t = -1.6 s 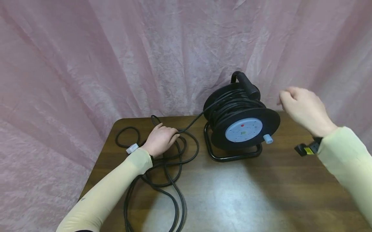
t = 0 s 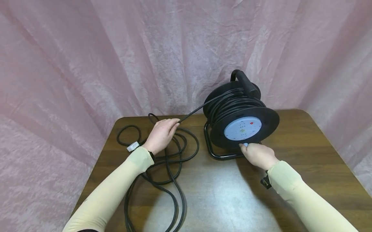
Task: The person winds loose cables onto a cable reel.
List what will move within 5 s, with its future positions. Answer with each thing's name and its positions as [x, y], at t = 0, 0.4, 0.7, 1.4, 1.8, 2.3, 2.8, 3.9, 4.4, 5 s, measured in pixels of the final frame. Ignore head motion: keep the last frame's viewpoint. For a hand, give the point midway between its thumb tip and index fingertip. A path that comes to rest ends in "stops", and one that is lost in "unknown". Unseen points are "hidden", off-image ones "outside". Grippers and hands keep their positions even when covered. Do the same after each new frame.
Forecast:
black power cable with white plug: [167, 162] [168, 161] [168, 162] [168, 162] [168, 162] [168, 162] [169, 163] [169, 162] [167, 168] [167, 172]
left hand: [178, 123] [185, 128] [190, 127] [186, 128] [186, 127] [187, 122] [190, 119] [191, 121] [195, 134] [197, 134]
right hand: [243, 151] [236, 155] [228, 154] [219, 152] [215, 151] [210, 146] [209, 145] [210, 135] [212, 133] [216, 128]

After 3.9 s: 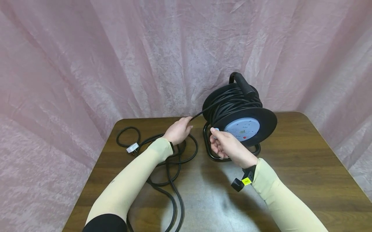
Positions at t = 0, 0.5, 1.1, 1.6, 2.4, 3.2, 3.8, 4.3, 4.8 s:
black power cable with white plug: [168, 164] [167, 170] [167, 173] [170, 175] [177, 166] [181, 164] [185, 163] [186, 163] [188, 162]
left hand: [191, 123] [194, 136] [197, 136] [196, 134] [193, 137] [194, 138] [195, 137] [195, 136] [199, 131]
right hand: [209, 136] [211, 134] [215, 129] [222, 126] [232, 123] [243, 121] [253, 121] [259, 122] [265, 125]

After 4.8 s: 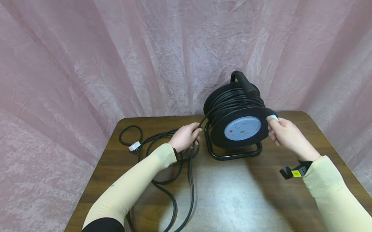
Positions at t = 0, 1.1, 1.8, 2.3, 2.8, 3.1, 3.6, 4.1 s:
black power cable with white plug: [189, 160] [193, 158] [195, 157] stops
left hand: [201, 130] [200, 127] [198, 125] [198, 123] stops
right hand: [266, 123] [267, 132] [263, 141] [259, 145] [256, 148] [255, 148] [251, 149] [247, 151]

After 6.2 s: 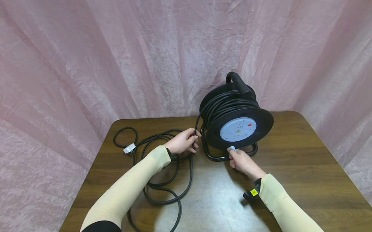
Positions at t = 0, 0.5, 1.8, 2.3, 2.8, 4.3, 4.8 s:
black power cable with white plug: [191, 157] [188, 159] [184, 160] [185, 161] [189, 161] [175, 168] [174, 169]
left hand: [197, 137] [190, 146] [187, 143] [189, 143] [192, 144] [186, 157] [184, 154]
right hand: [227, 154] [224, 154] [214, 152] [211, 151] [208, 149] [207, 138] [210, 135]

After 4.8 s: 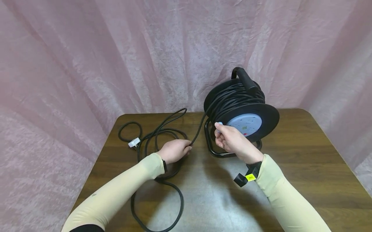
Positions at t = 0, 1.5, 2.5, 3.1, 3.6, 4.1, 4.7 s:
left hand: [188, 150] [188, 143] [186, 139] [186, 138] [184, 141] [184, 143] [180, 139]
right hand: [214, 132] [229, 122] [245, 116] [249, 116] [254, 116] [259, 117] [266, 121]

